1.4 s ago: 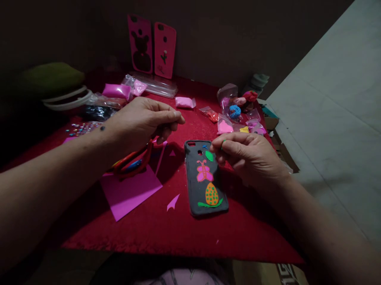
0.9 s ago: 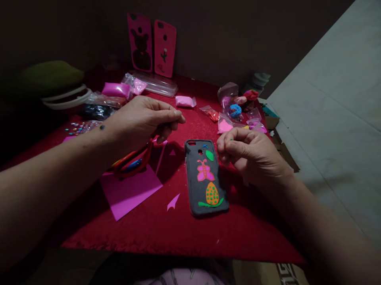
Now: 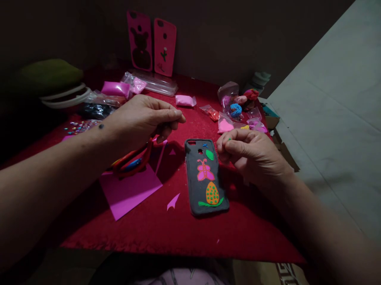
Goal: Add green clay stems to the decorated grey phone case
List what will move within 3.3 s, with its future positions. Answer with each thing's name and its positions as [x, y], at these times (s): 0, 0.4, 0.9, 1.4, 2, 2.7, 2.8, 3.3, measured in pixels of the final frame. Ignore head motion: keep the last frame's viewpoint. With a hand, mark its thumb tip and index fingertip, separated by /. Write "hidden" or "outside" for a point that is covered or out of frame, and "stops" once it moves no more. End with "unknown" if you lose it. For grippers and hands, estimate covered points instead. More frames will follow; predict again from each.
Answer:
small green clay piece: [227, 141] [231, 141] [226, 143] [222, 145] [222, 148] [212, 157] stops
left hand: [179, 116]/[182, 124] [181, 116]/[182, 125] [179, 116]/[181, 125] [183, 116]/[182, 125] [194, 126]/[190, 135] [214, 160]/[223, 158] [212, 161]/[221, 161] [210, 153]/[214, 155]
right hand: [221, 145]/[226, 149] [219, 146]/[227, 148] [216, 143]/[217, 147] [216, 142]/[216, 147] [214, 153]/[218, 156] [206, 167]/[211, 166] [208, 168]/[212, 165] [206, 155]/[208, 162]

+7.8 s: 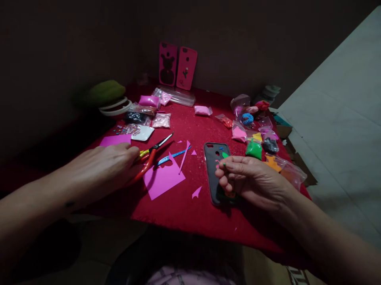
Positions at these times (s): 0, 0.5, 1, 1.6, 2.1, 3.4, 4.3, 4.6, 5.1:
small green clay piece: [224, 166] [225, 166] [228, 165] [232, 162] [235, 158] hidden [247, 154] stops
right hand: [222, 164]/[220, 169] [223, 163]/[221, 168] [223, 164]/[225, 169] [230, 161]/[230, 164] [234, 160]/[227, 158] [245, 155]/[243, 156] [247, 153]/[241, 155] [249, 156]/[247, 160] [246, 154]/[242, 158]

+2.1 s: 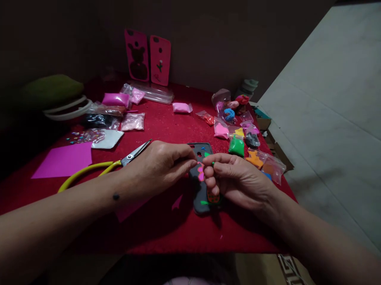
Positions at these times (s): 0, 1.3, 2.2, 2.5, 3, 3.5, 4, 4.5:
small green clay piece: [213, 164] hidden [226, 158] stops
right hand: [212, 167]/[205, 163] [223, 160]/[222, 160] [226, 157]/[220, 159] [228, 161]/[227, 164] [225, 158]/[221, 163] [228, 160]/[226, 166] [229, 158]/[228, 167] [228, 157]/[223, 165]

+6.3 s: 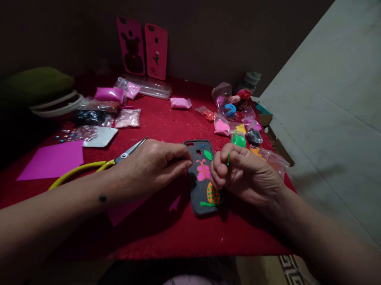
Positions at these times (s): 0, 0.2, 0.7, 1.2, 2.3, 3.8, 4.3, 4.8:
small green clay piece: [229, 158] [229, 157] [228, 156] [231, 158] [221, 169] [214, 172] [197, 168] [199, 173]
left hand: [184, 162]/[184, 171] [185, 162]/[186, 170] [184, 162]/[187, 169] [185, 162]/[188, 168] [217, 176]/[225, 158] [216, 170]/[218, 173] [195, 167]/[195, 169] [197, 171]/[198, 174]
right hand: [229, 153]/[226, 160] [230, 152]/[224, 159] [230, 152]/[223, 159] [232, 153]/[229, 164] [219, 164]/[214, 174] [210, 172]/[213, 176] [227, 159]/[228, 164] [223, 162]/[224, 167]

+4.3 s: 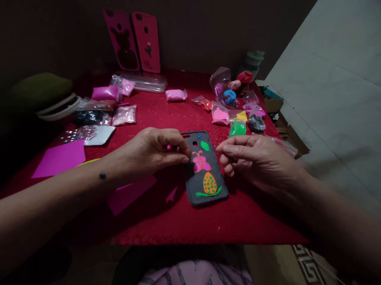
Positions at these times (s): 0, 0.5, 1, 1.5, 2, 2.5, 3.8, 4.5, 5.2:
small green clay piece: [190, 160] [197, 164] [196, 159] [198, 155] [194, 155] [193, 150] stops
left hand: [188, 159]/[189, 161] [192, 162]/[193, 166] [192, 157]/[192, 160] [193, 156]/[192, 159] [190, 154]/[187, 155] [191, 151]/[188, 152] [190, 150]/[188, 154] [189, 146]/[188, 147] [189, 148]/[190, 150]

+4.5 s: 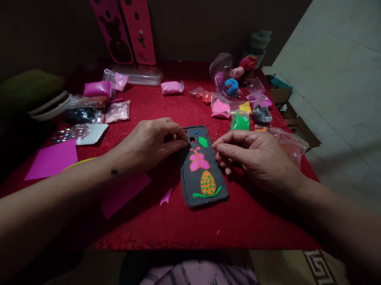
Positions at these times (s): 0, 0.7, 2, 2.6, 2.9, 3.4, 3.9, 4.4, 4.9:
small green clay piece: [189, 145] [189, 147] [181, 146] stops
left hand: [185, 142]/[185, 144] [185, 145]/[187, 147] [163, 141]/[164, 149] [167, 147]/[167, 153] [167, 147]/[167, 153] [167, 148]/[167, 153] [168, 147]/[167, 153] [144, 122]/[151, 129] [101, 126]/[110, 132]
right hand: [214, 148]/[216, 152] [211, 149]/[215, 154] [205, 154]/[196, 156] [191, 149]/[185, 151] [191, 147]/[183, 148] [191, 151]/[183, 152] [191, 150]/[181, 149] [195, 140]/[184, 142] [199, 146]/[188, 143]

